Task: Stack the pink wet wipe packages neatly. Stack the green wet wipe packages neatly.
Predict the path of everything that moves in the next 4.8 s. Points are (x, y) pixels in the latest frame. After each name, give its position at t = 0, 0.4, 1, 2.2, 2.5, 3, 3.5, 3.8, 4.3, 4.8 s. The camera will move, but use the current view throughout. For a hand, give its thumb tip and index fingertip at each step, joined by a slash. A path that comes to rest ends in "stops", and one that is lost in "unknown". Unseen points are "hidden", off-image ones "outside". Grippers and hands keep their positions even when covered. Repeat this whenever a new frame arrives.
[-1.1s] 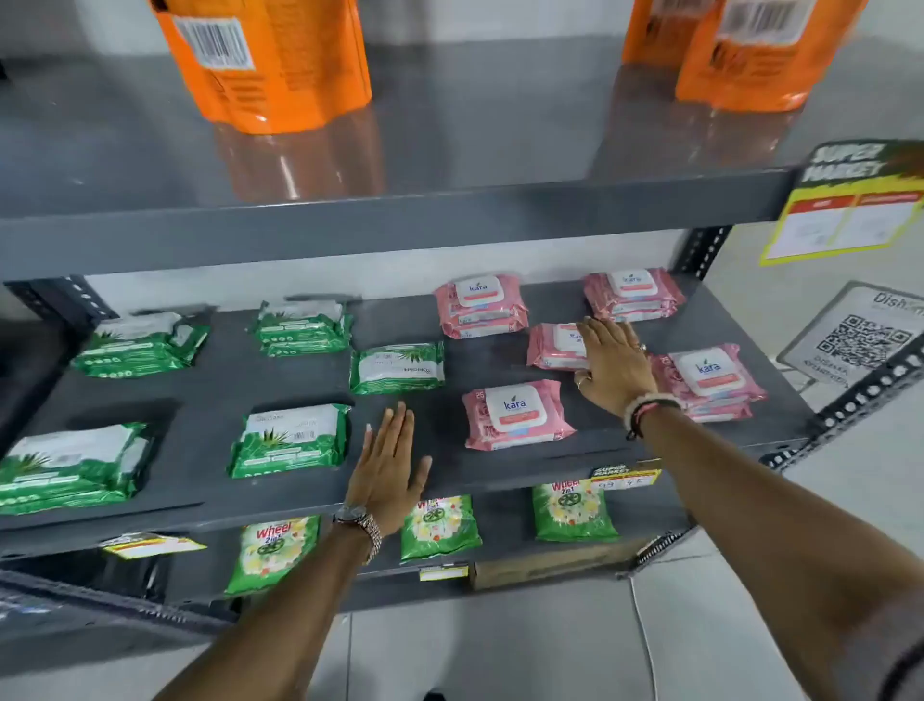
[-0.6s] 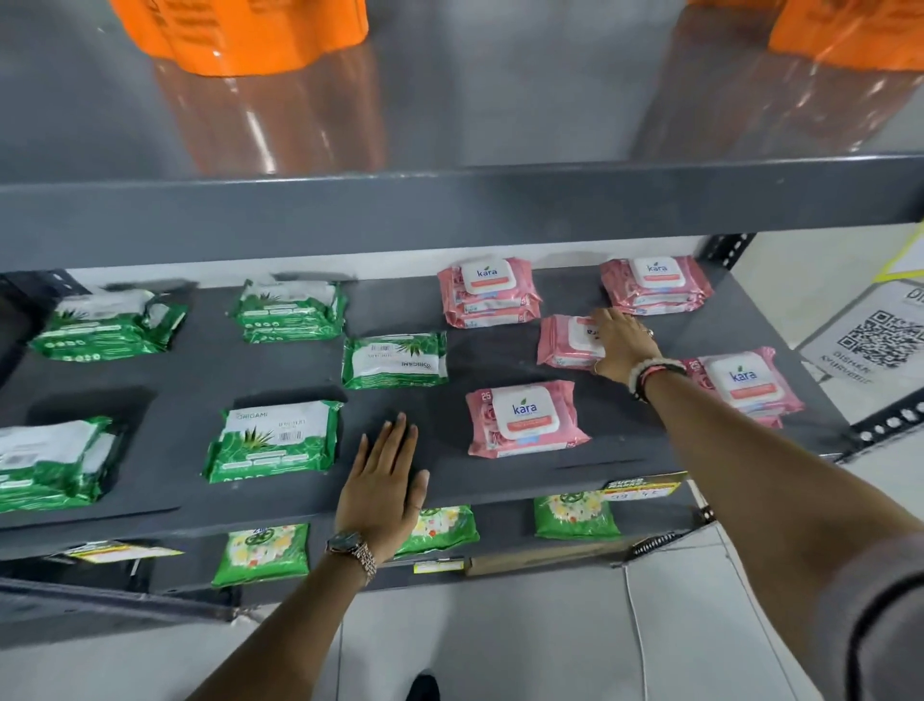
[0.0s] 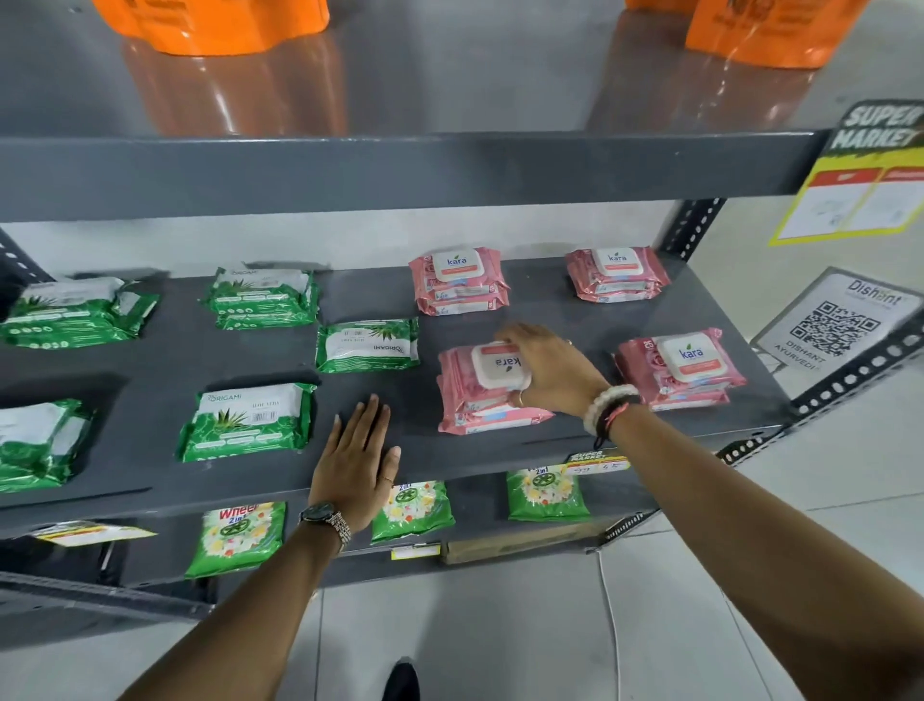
green wet wipe package: (368, 345) (368, 345) (368, 345) (368, 345) (368, 345) (321, 355) (234, 407) (233, 410) (239, 416) (219, 404)
left hand: (395, 445)/(382, 410) (395, 447)/(382, 411) (394, 446)/(382, 412) (276, 457)/(252, 417) (161, 482)/(133, 446) (154, 484)/(143, 450) stops
right hand: (513, 403)/(501, 345) (491, 400)/(491, 345) (530, 364)/(463, 361) (415, 380)/(417, 322) (362, 377)/(367, 305) (308, 394)/(325, 326) (219, 445)/(218, 367) (201, 429)/(226, 360) (277, 387)/(194, 396) (200, 431)/(219, 367)

